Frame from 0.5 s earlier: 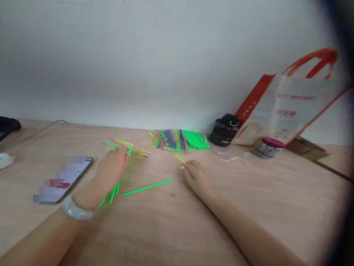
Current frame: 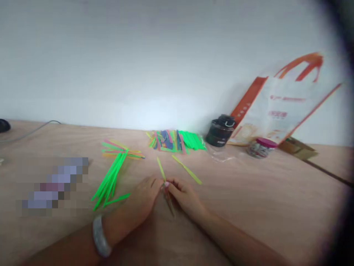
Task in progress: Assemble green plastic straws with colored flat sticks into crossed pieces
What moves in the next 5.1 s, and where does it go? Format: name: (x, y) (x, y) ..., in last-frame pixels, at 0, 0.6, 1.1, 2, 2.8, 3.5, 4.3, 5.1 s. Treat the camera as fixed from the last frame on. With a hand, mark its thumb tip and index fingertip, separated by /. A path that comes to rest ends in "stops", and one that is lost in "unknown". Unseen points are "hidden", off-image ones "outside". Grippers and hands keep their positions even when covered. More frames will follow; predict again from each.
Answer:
yellow flat stick: (165, 185) (185, 160) (182, 163) (187, 168) stops
green plastic straw: (124, 197) (157, 181) (142, 191) (143, 189) hidden hidden hidden hidden
pink flat stick: hidden hidden hidden hidden (167, 187) (183, 166) (185, 174) (185, 174)
green plastic straw: hidden hidden hidden (121, 158) (162, 189) (155, 182) (142, 189) hidden
green plastic straw: hidden hidden hidden hidden hidden hidden (125, 153) (161, 187)
left hand: (158, 189)/(163, 188) (156, 181)/(159, 184) (155, 187)/(165, 181) (123, 160)/(120, 159) (159, 193)/(162, 192) (155, 183)/(158, 185) (132, 163)/(131, 160) (156, 191)/(159, 191)
right hand: (164, 182)/(164, 189) (184, 163)/(181, 168) (185, 168)/(184, 168) (180, 171)/(178, 167) (164, 184)/(163, 188) (180, 167)/(176, 169) (180, 171)/(178, 171) (168, 181)/(166, 190)

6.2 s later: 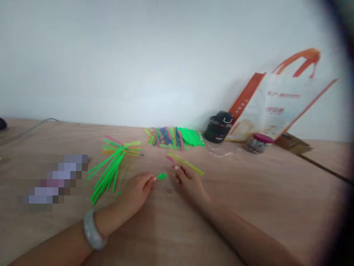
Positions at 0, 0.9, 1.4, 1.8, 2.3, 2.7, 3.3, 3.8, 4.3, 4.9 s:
green plastic straw: (157, 177) (138, 185) (138, 186) (138, 186) (138, 186) hidden hidden hidden hidden hidden
yellow flat stick: (125, 146) (125, 146) (125, 146) (127, 143) (150, 145) (168, 181) (164, 180) (179, 161) (176, 165) (176, 166)
green plastic straw: hidden hidden (118, 152) (120, 153) (135, 156) (159, 183) (160, 184) (156, 177) (138, 185) (138, 185)
left hand: (154, 178)/(157, 183) (151, 181)/(159, 178) (116, 155)/(117, 154) (118, 156)/(116, 158) (132, 159)/(130, 160) (155, 185)/(157, 185) (158, 185)/(159, 189) (154, 178)/(161, 176) (153, 185)/(160, 179) (117, 156)/(120, 154)
right hand: (176, 167)/(171, 171) (178, 169)/(175, 169) (173, 174)/(172, 175) (173, 174)/(171, 175) (173, 171)/(170, 173) (165, 178)/(167, 186) (162, 180)/(163, 187) (182, 163)/(179, 165) (180, 169)/(180, 169) (175, 172)/(173, 173)

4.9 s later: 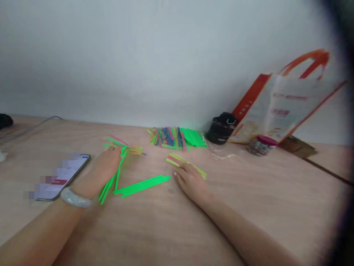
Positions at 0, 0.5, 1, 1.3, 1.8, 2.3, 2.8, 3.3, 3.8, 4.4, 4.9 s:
pink flat stick: (122, 143) (127, 140) (173, 170) (169, 177) (166, 182) (167, 179) (169, 176) (183, 160) (180, 159) (182, 160) hidden
green plastic straw: (122, 151) (121, 152) (157, 178) (160, 182) (161, 182) (161, 183) (140, 204) (138, 181) (129, 189) (141, 185) hidden
green plastic straw: hidden hidden hidden hidden hidden hidden hidden hidden hidden (125, 153) (162, 180)
left hand: (120, 155)/(122, 153) (120, 153)/(117, 157) (155, 180)/(155, 183) (158, 185)/(161, 182) (161, 187)/(163, 189) (165, 182)/(159, 192) (166, 181)/(167, 188) (157, 179)/(166, 175) (158, 185)/(165, 179) (125, 157)/(125, 155) (157, 182)/(164, 178)
right hand: (177, 172)/(175, 173) (177, 173)/(175, 174) (175, 169)/(168, 175) (167, 179)/(164, 180) (163, 183)/(164, 190) (165, 180)/(166, 187) (168, 178)/(166, 184) (188, 161)/(185, 162) (181, 167)/(180, 166) (175, 173)/(173, 171) (174, 171)/(169, 182)

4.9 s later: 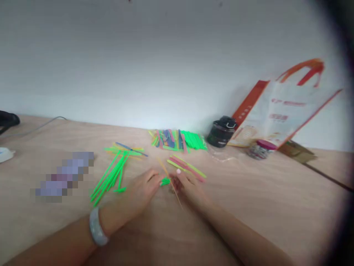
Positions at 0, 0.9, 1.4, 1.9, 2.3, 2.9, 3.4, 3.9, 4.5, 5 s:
orange flat stick: (170, 180) (169, 178) (185, 164) (181, 164) (181, 163) (181, 163) hidden hidden hidden hidden
green plastic straw: (163, 180) (163, 182) (161, 177) (138, 185) (133, 188) (142, 185) hidden hidden hidden hidden
green flat stick: (118, 151) (118, 151) (118, 151) (118, 151) (118, 151) (131, 150) (144, 150) (168, 182) (172, 173) (174, 171)
green plastic straw: hidden (105, 174) (105, 174) (105, 174) (105, 174) (124, 164) (139, 156) (161, 187) (163, 183) (155, 184)
left hand: (158, 182)/(165, 179) (162, 181)/(163, 186) (158, 179)/(164, 180) (156, 185)/(162, 179) (156, 186)/(167, 181) (121, 152)/(118, 150) (138, 158)/(139, 156) (161, 190)/(162, 191) (160, 184)/(160, 192) (155, 189)/(162, 179)
right hand: (175, 172)/(170, 182) (166, 177)/(167, 184) (184, 162)/(181, 164) (181, 170)/(179, 167) (178, 173)/(176, 170) (177, 174)/(174, 172) (175, 171)/(169, 174) (165, 182)/(166, 189) (172, 173)/(171, 180) (178, 174)/(176, 171)

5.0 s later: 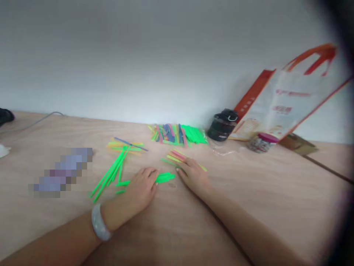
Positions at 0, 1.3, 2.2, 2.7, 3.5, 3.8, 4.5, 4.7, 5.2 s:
green flat stick: hidden (151, 158) (165, 177) (167, 174) (177, 161) (178, 163) (183, 166) stops
green plastic straw: hidden (143, 158) (160, 182) (160, 180) (138, 197) (138, 192) (143, 187) (143, 187) hidden
green plastic straw: hidden hidden (110, 176) (110, 176) (110, 176) (110, 176) (112, 176) (112, 176) (149, 170)
left hand: (156, 183)/(162, 173) (143, 159)/(143, 158) (161, 184)/(161, 186) (163, 181)/(158, 191) (164, 191)/(170, 190) (155, 186)/(160, 174) (130, 155)/(129, 152) (124, 154)/(121, 156) (150, 168)/(148, 168)
right hand: (179, 168)/(177, 165) (175, 166)/(170, 172) (164, 179)/(167, 188) (166, 176)/(168, 185) (180, 164)/(176, 163) (178, 169)/(174, 167) (176, 168)/(173, 169) (175, 169)/(172, 170) (172, 168)/(168, 177)

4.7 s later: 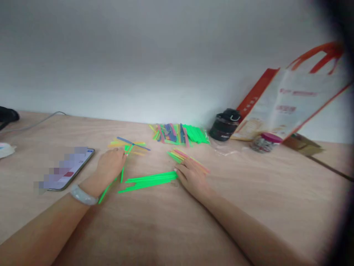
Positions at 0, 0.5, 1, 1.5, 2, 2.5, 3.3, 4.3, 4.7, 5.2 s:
orange flat stick: hidden (161, 174) (170, 184) (169, 186) (170, 180) (192, 161) (186, 159) hidden hidden hidden
green plastic straw: (115, 175) (151, 170) (124, 198) (116, 203) (163, 180) (157, 179) (158, 177) hidden hidden hidden
blue flat stick: (133, 143) (133, 143) (133, 143) (133, 143) (133, 143) (133, 143) (133, 143) (176, 172) (170, 179) (168, 184)
green plastic straw: hidden hidden (123, 165) (123, 165) (123, 165) (123, 165) (123, 165) (158, 176) (164, 184) (163, 187)
left hand: (126, 154)/(123, 155) (152, 168)/(151, 168) (160, 186)/(163, 186) (162, 185)/(162, 188) (163, 182)/(163, 187) (159, 180)/(157, 189) (159, 184)/(165, 177) (155, 177)/(162, 172) (161, 185)/(165, 184) (162, 186)/(162, 189)
right hand: (177, 169)/(174, 170) (174, 168)/(170, 176) (166, 180)/(166, 183) (164, 181)/(167, 187) (167, 177)/(168, 183) (191, 156)/(187, 159) (182, 165)/(180, 166) (177, 165)/(172, 171) (168, 177)/(169, 184) (164, 182)/(166, 187)

